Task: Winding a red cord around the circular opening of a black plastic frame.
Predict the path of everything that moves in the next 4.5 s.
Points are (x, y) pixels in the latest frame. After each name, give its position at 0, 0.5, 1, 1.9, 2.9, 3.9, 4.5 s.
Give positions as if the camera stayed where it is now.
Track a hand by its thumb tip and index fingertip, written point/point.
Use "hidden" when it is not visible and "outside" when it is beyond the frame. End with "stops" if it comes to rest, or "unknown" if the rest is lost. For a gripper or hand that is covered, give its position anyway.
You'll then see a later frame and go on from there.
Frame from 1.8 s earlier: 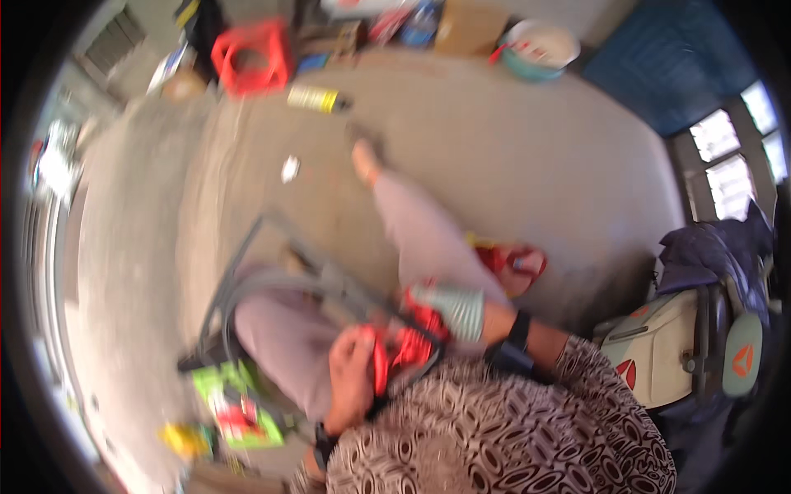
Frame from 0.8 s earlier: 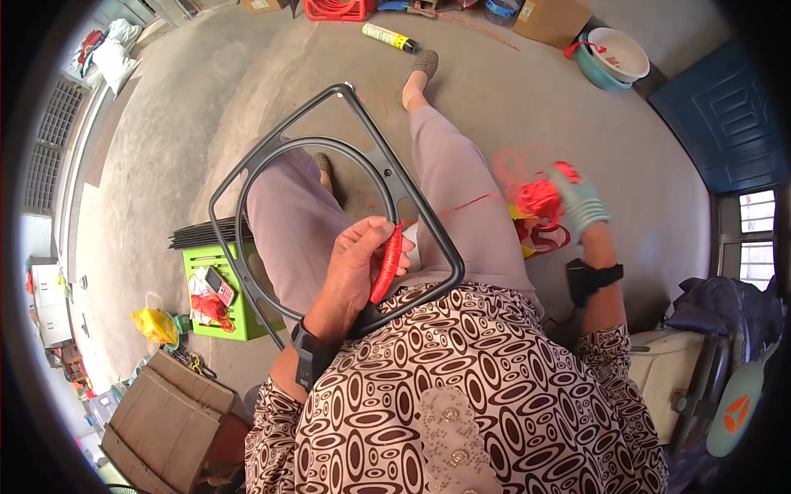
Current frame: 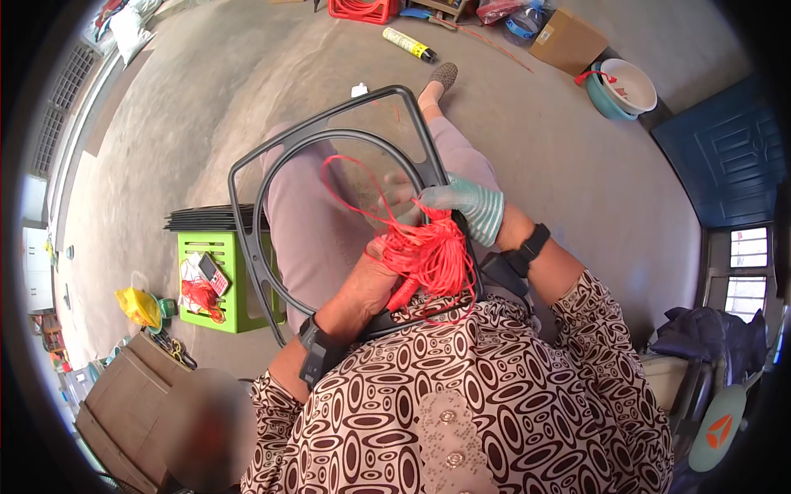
bundle of red cord: (430, 249) (416, 246) (442, 264) (475, 193) (440, 261) (527, 224) (388, 215)
left hand: (419, 234)/(427, 222) (411, 234)/(419, 222) (410, 228)/(414, 241) (412, 226)/(418, 233) (405, 230)/(410, 235) (401, 217)/(407, 227) (411, 231)/(423, 238)
right hand: (427, 190)/(409, 199) (432, 246)/(433, 226) (447, 237)/(437, 239) (477, 163)/(476, 159) (437, 253)/(436, 236) (539, 191)/(526, 193) (417, 176)/(405, 188)

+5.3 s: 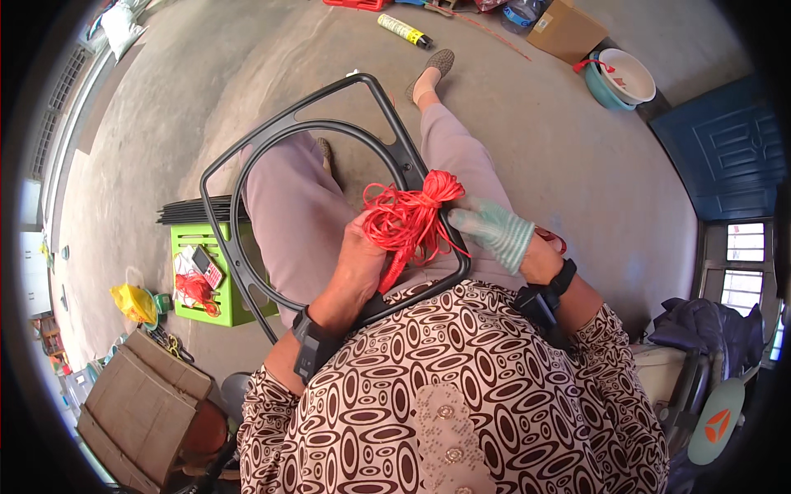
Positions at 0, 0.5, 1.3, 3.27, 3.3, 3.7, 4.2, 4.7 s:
black plastic frame with circular opening: (328, 207) (330, 205) (327, 208) (318, 205) (316, 205) (299, 212) (303, 214) (317, 197)
bundle of red cord: (412, 215) (418, 255) (529, 232) (402, 156) (402, 156) (393, 192) (389, 194) (419, 201)
left hand: (402, 217)/(407, 207) (395, 211)/(401, 221) (392, 200)/(406, 214) (495, 229)/(494, 231) (495, 231)/(494, 235) (504, 257)/(505, 254) (472, 241)/(484, 242) (411, 161)/(427, 173)
right hand: (442, 218)/(427, 207) (432, 251)/(426, 236) (525, 227)/(535, 210) (381, 159)/(391, 160) (380, 161)/(392, 162) (367, 201)/(386, 194) (368, 208)/(394, 196) (390, 181)/(397, 188)

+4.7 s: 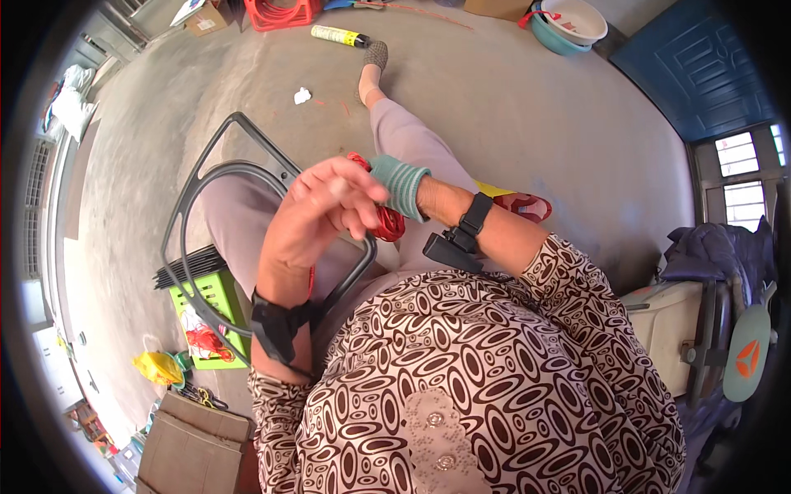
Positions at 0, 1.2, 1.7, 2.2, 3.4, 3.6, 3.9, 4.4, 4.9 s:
bundle of red cord: (378, 206) (381, 113) (344, 101) (303, 118) (357, 90) (354, 93) (356, 110) (352, 110) (287, 207)
left hand: (335, 180)/(360, 184) (399, 170)/(418, 173) (382, 160)/(401, 156) (379, 179)/(405, 175) (403, 185)/(397, 167) (404, 192)/(395, 170) (412, 217)/(408, 200) (404, 214)/(411, 206) (366, 232)/(357, 208)
right hand: (342, 196)/(355, 199) (394, 51)/(374, 68) (352, 40)/(330, 56) (263, 93)/(276, 105) (377, 29)/(353, 41) (371, 33)/(349, 45) (365, 44)/(345, 63) (358, 39)/(336, 60) (231, 164)/(242, 188)

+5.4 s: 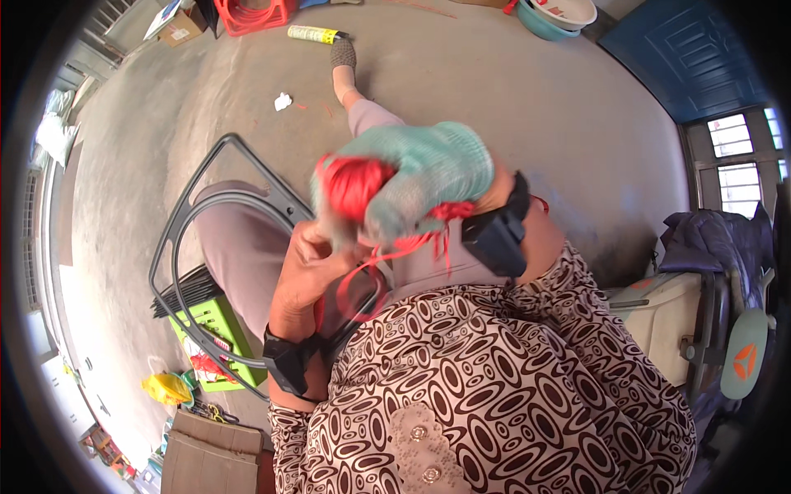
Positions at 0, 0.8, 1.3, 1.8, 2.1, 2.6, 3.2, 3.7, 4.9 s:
black plastic frame with circular opening: (253, 269) (253, 269) (253, 269) (253, 269) (253, 269) (253, 269) (264, 237) (265, 274) (274, 258)
bundle of red cord: (371, 198) (395, 191) (421, 166) (429, 175) (421, 179) (413, 185) (440, 184) (467, 186) (450, 144)
left hand: (331, 256)/(332, 230) (337, 202)/(335, 193) (455, 238)/(466, 197) (468, 247)/(485, 209) (475, 249)/(472, 210) (462, 237)/(463, 207) (326, 221)/(336, 225) (300, 246)/(321, 247) (326, 244)/(341, 248)
right hand: (341, 243)/(331, 223) (364, 148)/(356, 171) (353, 234)/(353, 205) (352, 214)/(358, 195) (359, 208)/(365, 193) (342, 196)/(349, 187) (409, 178)/(415, 175) (469, 149)/(456, 156) (443, 123)/(453, 112)

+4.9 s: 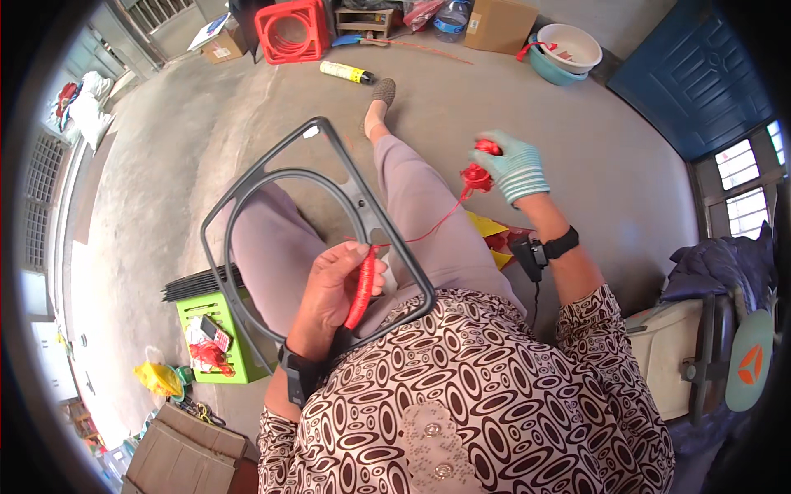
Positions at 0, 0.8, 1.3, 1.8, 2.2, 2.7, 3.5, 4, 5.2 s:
black plastic frame with circular opening: (309, 251) (306, 253) (303, 256) (295, 257) (298, 250) (291, 259) stops
bundle of red cord: (480, 169) (377, 246) (392, 279) (465, 170) (539, 193) (567, 191) (457, 249) (448, 259) (461, 260)
left hand: (358, 247)/(370, 253) (370, 242)/(379, 233) (362, 241)/(368, 246) (357, 237)/(369, 245) (343, 229)/(356, 233) (381, 233)/(372, 209) (383, 240)/(388, 244) (412, 247)/(414, 239) (412, 250)/(414, 253)
right hand: (474, 149)/(484, 140) (378, 235)/(370, 217) (390, 270)/(393, 252) (490, 158)/(469, 152) (548, 163)/(525, 163) (597, 148)/(566, 147) (446, 251)/(438, 228) (433, 250)/(438, 241) (442, 253)/(445, 238)

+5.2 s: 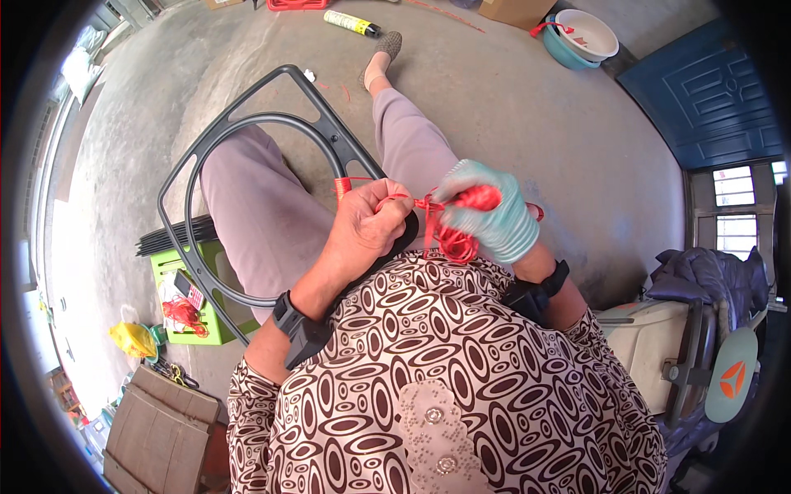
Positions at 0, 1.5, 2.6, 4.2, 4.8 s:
bundle of red cord: (461, 220) (450, 219) (446, 222) (462, 199) (454, 199)
left hand: (408, 203)/(410, 208) (410, 205)/(412, 210) (408, 219)/(410, 219) (389, 210)/(401, 190) (306, 175)/(307, 168)
right hand: (441, 210)/(446, 194) (433, 214)/(435, 205) (426, 215)/(427, 206) (435, 176)/(423, 155) (420, 179)/(423, 181)

